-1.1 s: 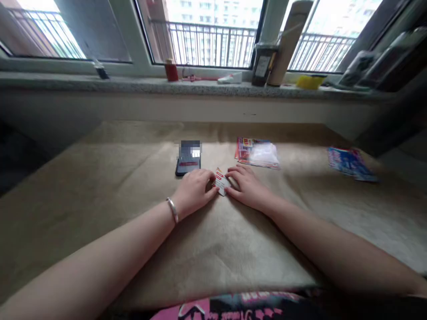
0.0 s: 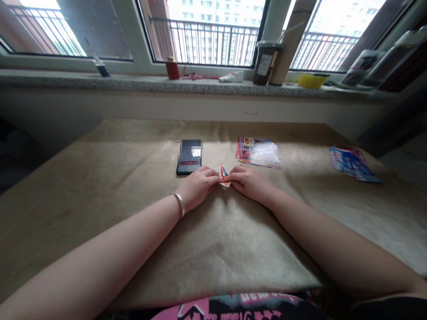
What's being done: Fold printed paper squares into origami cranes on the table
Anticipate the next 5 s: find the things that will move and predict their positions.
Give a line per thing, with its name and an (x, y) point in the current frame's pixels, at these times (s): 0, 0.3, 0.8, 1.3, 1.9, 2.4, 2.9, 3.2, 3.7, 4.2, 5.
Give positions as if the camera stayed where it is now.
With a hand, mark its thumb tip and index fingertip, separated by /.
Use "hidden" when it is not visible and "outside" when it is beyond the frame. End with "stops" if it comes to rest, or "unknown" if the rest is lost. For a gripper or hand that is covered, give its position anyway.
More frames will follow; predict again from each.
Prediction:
folded red and white printed paper: (223, 179) (224, 181) (223, 184) (224, 184) (226, 179) (225, 184) (224, 185) (225, 186) (226, 187) (227, 183) (229, 188)
left hand: (218, 183)/(225, 183) (218, 186)/(224, 185) (216, 187)/(217, 188) (216, 188)/(218, 187) (219, 193)/(225, 188) (216, 186)/(223, 182) (215, 185)/(222, 176) (216, 190)/(225, 172) (216, 190)/(230, 176) (214, 184)/(221, 184) (216, 191)/(226, 194)
right hand: (231, 181)/(223, 183) (231, 182)/(223, 185) (235, 182)/(230, 186) (236, 182)/(231, 185) (231, 183)/(231, 177) (230, 186)/(227, 177) (231, 187)/(225, 179) (233, 188)/(227, 182) (231, 185)/(228, 184) (235, 186)/(233, 186) (235, 194)/(224, 187)

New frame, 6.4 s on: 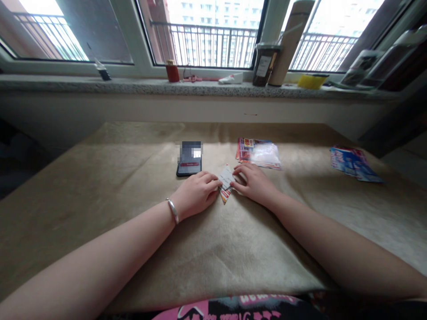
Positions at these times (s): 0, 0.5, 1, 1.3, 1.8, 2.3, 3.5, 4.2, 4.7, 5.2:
left hand: (218, 191)/(224, 186) (216, 191)/(227, 186) (217, 189)/(224, 188) (216, 187)/(219, 178) (215, 184)/(220, 184) (215, 184)/(223, 186) (213, 189)/(218, 188) (213, 188)/(218, 188) (219, 197)/(227, 191) (220, 198)/(227, 188)
right hand: (232, 183)/(233, 177) (233, 183)/(230, 177) (233, 182)/(233, 183) (231, 186)/(232, 187) (230, 183)/(228, 183) (232, 185)/(223, 187) (234, 188)/(229, 190) (233, 190)/(234, 190) (236, 182)/(228, 177) (234, 186)/(227, 187)

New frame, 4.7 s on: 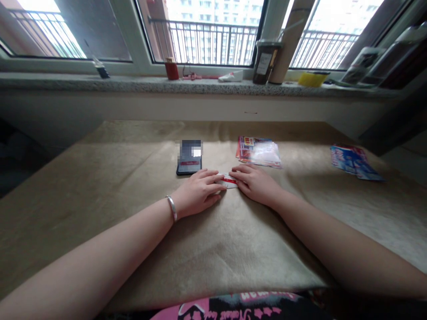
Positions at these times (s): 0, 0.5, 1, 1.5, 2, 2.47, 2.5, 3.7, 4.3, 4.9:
right hand: (237, 181)/(228, 175) (234, 184)/(227, 185) (232, 187)/(231, 189) (228, 188)/(230, 190) (228, 189)/(232, 190) (228, 186)/(229, 188) (229, 185)/(229, 187) (230, 183)/(231, 184) stops

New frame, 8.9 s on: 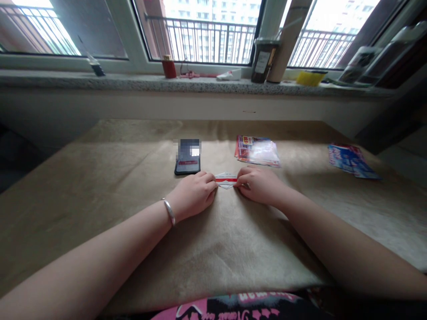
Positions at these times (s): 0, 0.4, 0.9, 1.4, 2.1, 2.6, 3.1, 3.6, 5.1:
left hand: (216, 190)/(218, 189) (218, 190)/(222, 184) (220, 192)/(221, 190) (216, 187)/(217, 190) (218, 189)/(225, 185) (219, 191)/(226, 184) (220, 191)/(223, 187) (221, 193)/(225, 191) (219, 188)/(216, 189)
right hand: (239, 186)/(235, 189) (237, 186)/(236, 188) (236, 187)/(235, 189) (238, 186)/(237, 188) (239, 181)/(232, 181) (236, 189)/(228, 193) (233, 187)/(227, 186) (229, 194)/(227, 190) (226, 190)/(227, 190)

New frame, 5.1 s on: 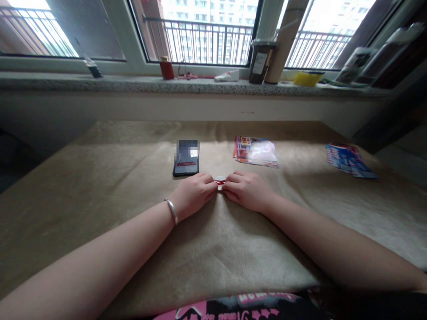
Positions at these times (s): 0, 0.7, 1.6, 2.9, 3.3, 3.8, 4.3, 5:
left hand: (217, 190)/(215, 190) (218, 194)/(221, 191) (217, 195)/(226, 190) (216, 193)/(223, 189) (217, 192)/(222, 190) (217, 196)/(226, 191) stops
right hand: (225, 191)/(225, 191) (229, 188)/(228, 190) (228, 187)/(231, 190) (227, 190)/(227, 190) (226, 188)/(226, 190) (231, 186)/(234, 189) (230, 187)/(234, 189) (232, 188)/(231, 191)

